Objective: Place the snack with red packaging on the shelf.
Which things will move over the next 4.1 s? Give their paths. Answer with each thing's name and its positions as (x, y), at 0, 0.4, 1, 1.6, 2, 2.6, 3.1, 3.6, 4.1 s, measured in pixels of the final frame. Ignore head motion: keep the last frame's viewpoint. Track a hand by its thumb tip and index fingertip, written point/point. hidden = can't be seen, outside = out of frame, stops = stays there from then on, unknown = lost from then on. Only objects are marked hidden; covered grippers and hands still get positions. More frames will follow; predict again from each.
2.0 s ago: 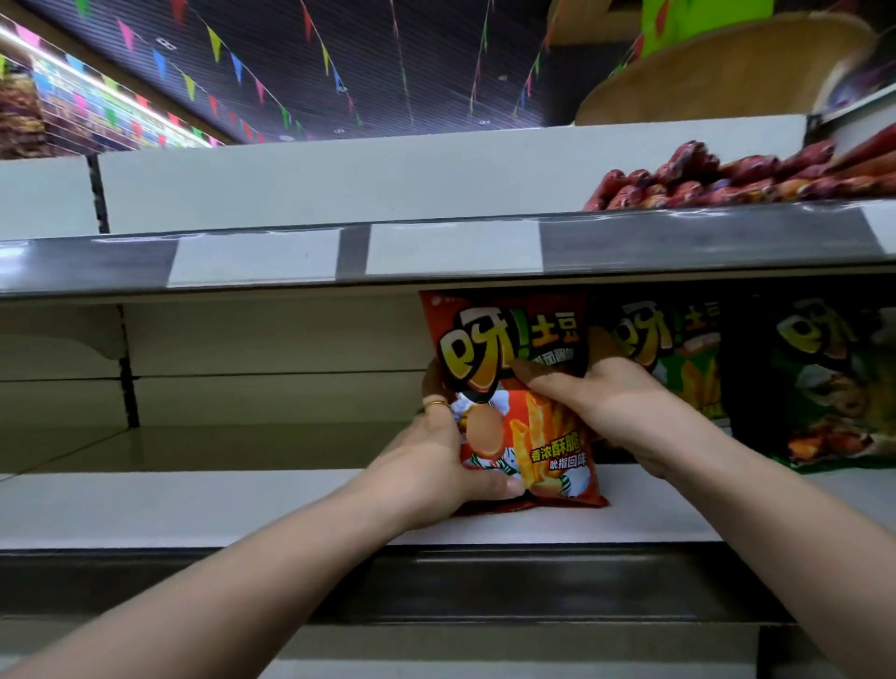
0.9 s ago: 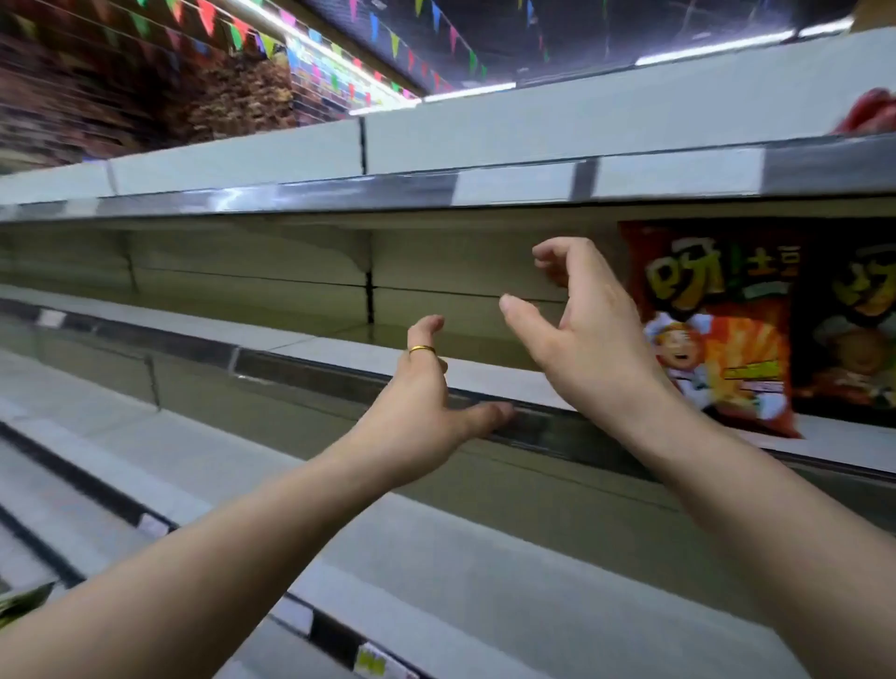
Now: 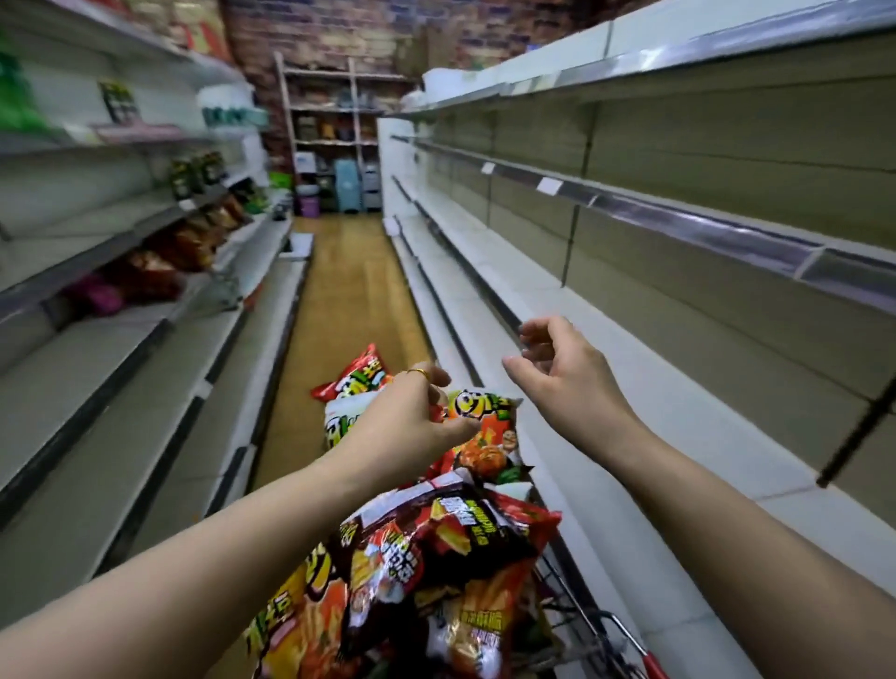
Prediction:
red snack bag: (490, 595) (490, 595) (490, 595) (490, 595) (482, 567) (521, 527) (557, 470) (499, 432) (470, 397)
dark brown snack bag: (427, 546) (427, 546) (428, 531) (388, 500) (381, 497) (372, 493) (399, 543) (424, 571) (424, 571)
left hand: (487, 416)/(454, 374) (451, 482)/(414, 453) (459, 577)/(425, 466) (440, 484)/(393, 443) (426, 477)/(390, 440) (387, 472)/(373, 472) (389, 514)/(375, 491) (413, 404)/(421, 422) (453, 407)/(428, 396)
right hand: (505, 348)/(514, 323) (481, 404)/(487, 386) (485, 448)/(488, 438) (488, 477)/(498, 475) (481, 535)/(490, 512) (516, 484)/(516, 465) (558, 427)/(560, 409) (521, 377)/(518, 360) (486, 319)/(519, 273)

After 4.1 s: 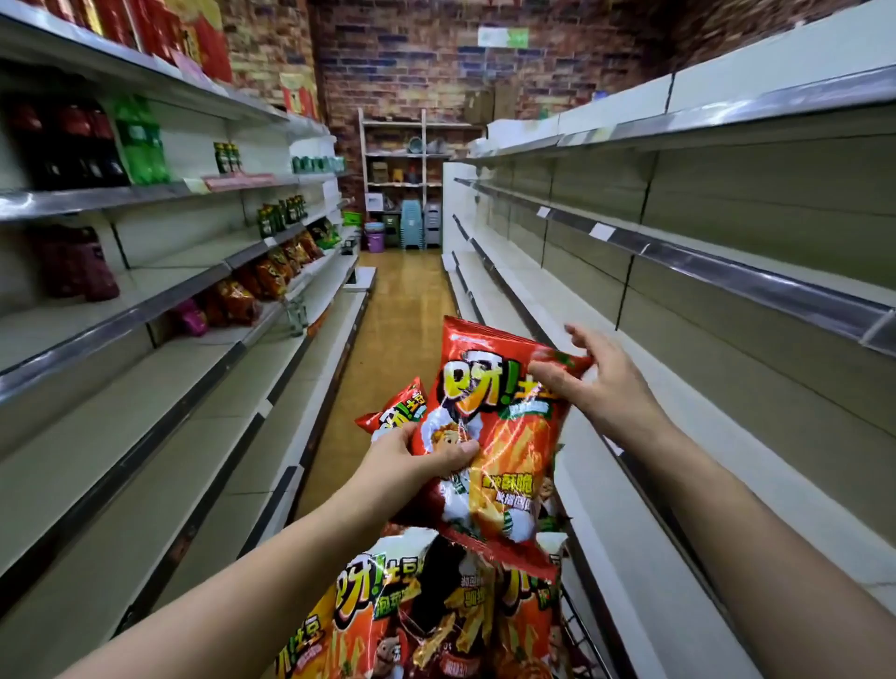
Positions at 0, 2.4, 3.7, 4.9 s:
red snack bag: (398, 412) (398, 412) (398, 412) (436, 361)

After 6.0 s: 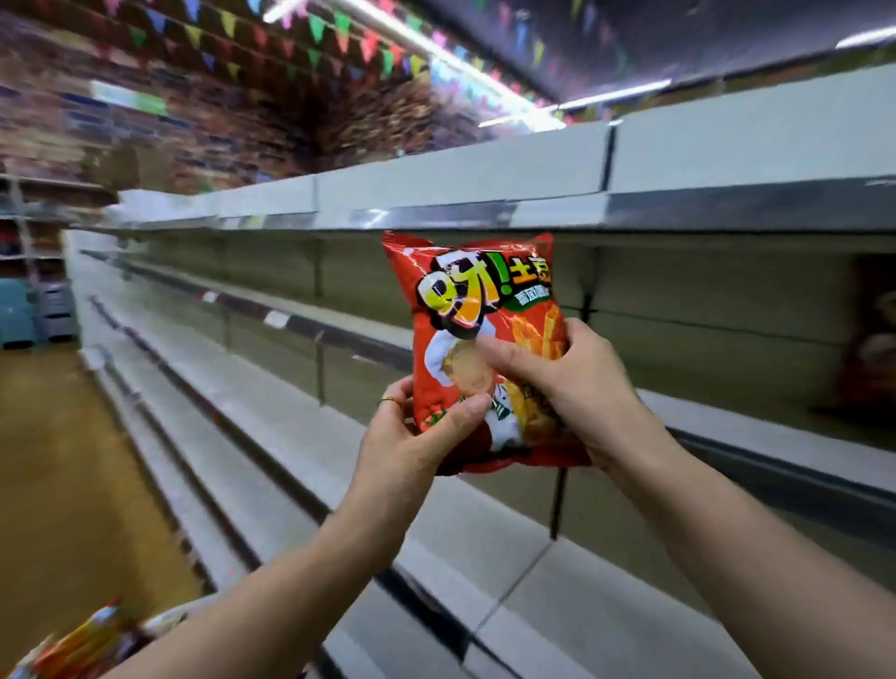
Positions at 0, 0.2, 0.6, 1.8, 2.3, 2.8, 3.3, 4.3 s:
red snack bag: (490, 350) (826, 348) outside hidden hidden hidden hidden hidden
red snack bag: hidden hidden hidden hidden hidden outside outside (198, 569)
left hand: (488, 409)/(457, 375) (710, 383)/(667, 378) outside/(878, 380) (412, 459)/(384, 425) outside outside outside (228, 565)/(189, 530)
right hand: (472, 344)/(508, 332) (696, 323)/(697, 349) outside (414, 408)/(427, 379) (66, 568)/(98, 527) (17, 662)/(53, 599) outside/(31, 656) (242, 474)/(244, 496)

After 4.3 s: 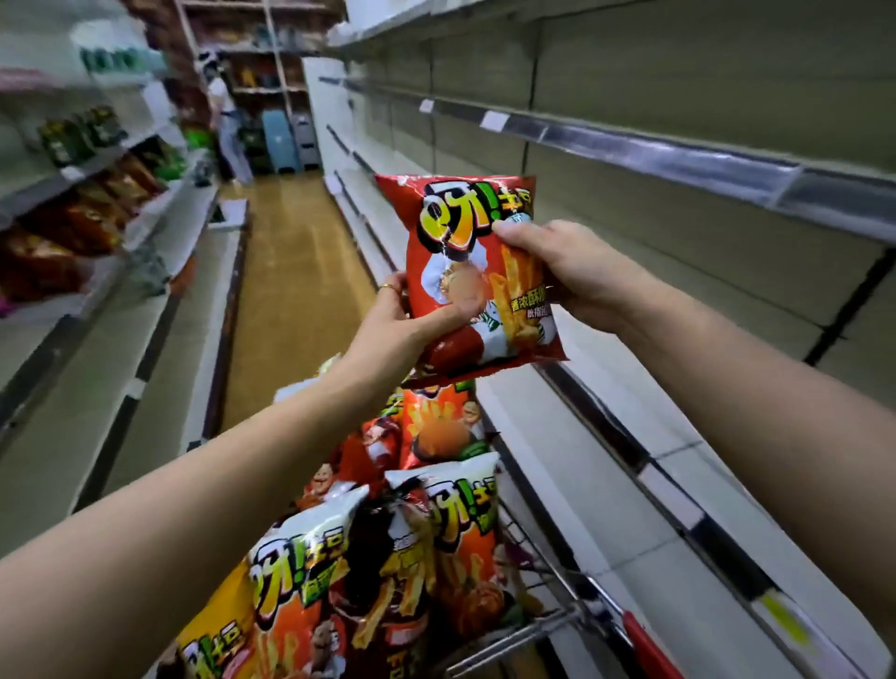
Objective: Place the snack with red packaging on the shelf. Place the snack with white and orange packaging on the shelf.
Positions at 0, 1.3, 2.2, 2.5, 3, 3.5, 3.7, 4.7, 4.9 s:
dark brown snack bag: (385, 574) (385, 574) (385, 574) (385, 574) (385, 574) (385, 574) (394, 614) (345, 414) (346, 391)
shopping cart with red handle: (490, 616) (490, 616) (490, 616) (490, 616) (490, 616) (391, 624) (391, 619) (378, 488) (378, 467)
white and orange snack bag: (442, 424) (442, 424) (442, 424) (442, 424) (442, 424) (442, 424) (451, 416) (399, 332) (397, 317)
white and orange snack bag: (325, 455) (325, 455) (325, 455) (325, 455) (325, 455) (325, 455) (322, 444) (300, 342) (301, 324)

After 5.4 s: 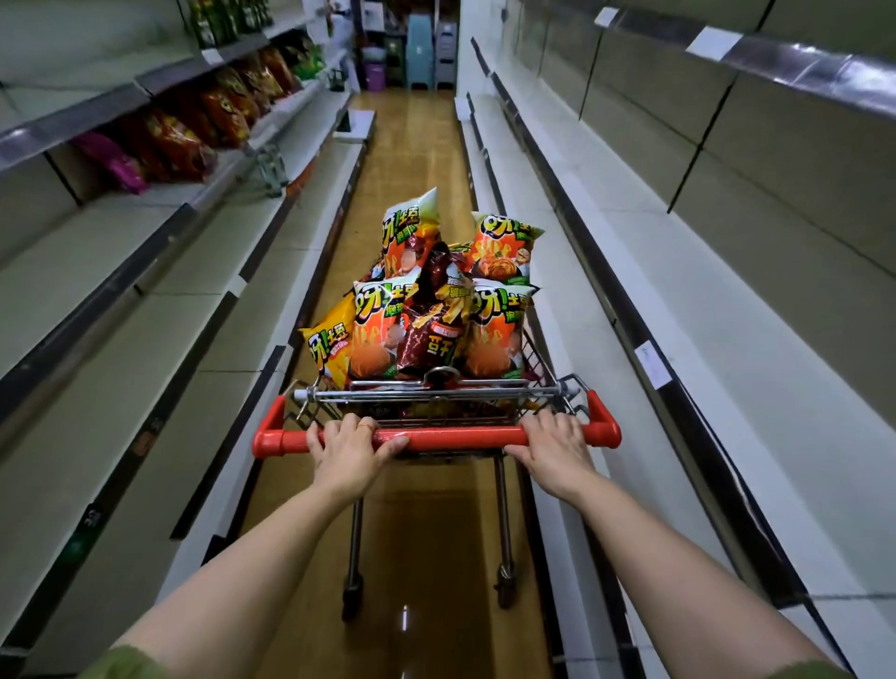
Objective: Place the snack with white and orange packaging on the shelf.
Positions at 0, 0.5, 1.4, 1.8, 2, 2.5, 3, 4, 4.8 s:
white and orange snack bag: (503, 248) (500, 238) (507, 225) (495, 226) (495, 236) (492, 236) (512, 184) (731, 2) hidden
white and orange snack bag: (409, 234) (411, 224) (422, 211) (413, 218) (411, 225) (416, 228) (420, 209) (571, 59) hidden
left hand: (401, 430)/(376, 424) (410, 410)/(381, 408) (427, 257)/(407, 246) (409, 221)/(388, 221) (408, 220)/(371, 220) (421, 232)/(407, 237) (429, 218)/(406, 207) (649, 20)/(547, 5) unknown
right hand: (503, 438)/(518, 422) (504, 421)/(514, 398) (519, 253)/(519, 246) (502, 223)/(516, 222) (497, 231)/(534, 236) (476, 236)/(511, 242) (494, 195)/(536, 189) (661, 48)/outside unknown

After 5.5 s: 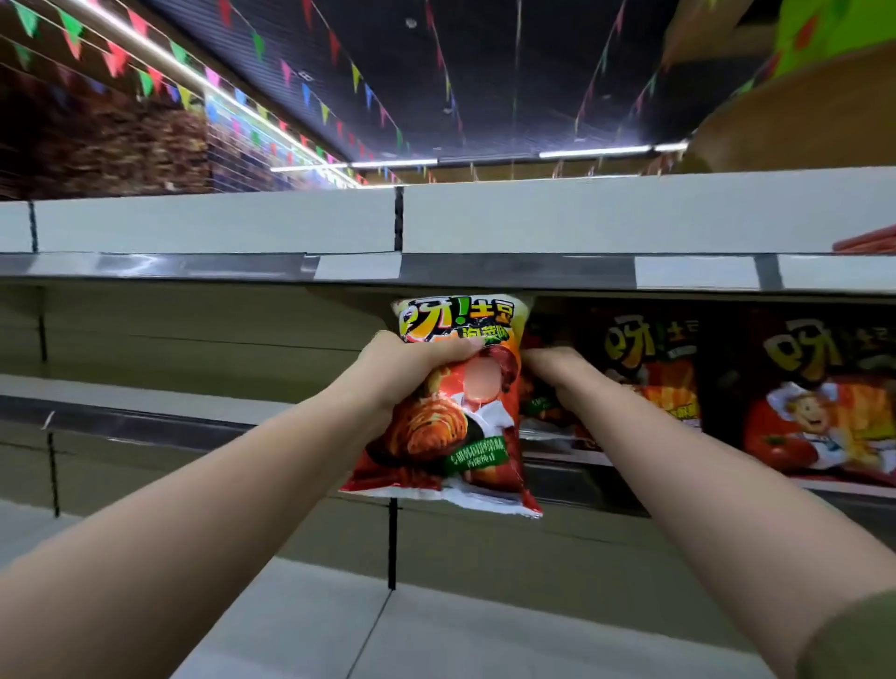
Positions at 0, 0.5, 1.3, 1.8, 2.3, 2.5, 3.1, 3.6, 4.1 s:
white and orange snack bag: (451, 403) (458, 382) (520, 370) (517, 361) (520, 362) (520, 362) hidden hidden hidden
left hand: (487, 351)/(465, 363) (486, 336)/(466, 351) (544, 338)/(496, 341) (544, 349)/(487, 328) (421, 424)/(355, 359) (267, 449)/(191, 381) outside outside outside
right hand: (501, 359)/(511, 369) (516, 350)/(518, 356) (530, 338)/(541, 342) (536, 338)/(543, 339) (399, 340)/(415, 304) (238, 361)/(257, 328) outside outside outside

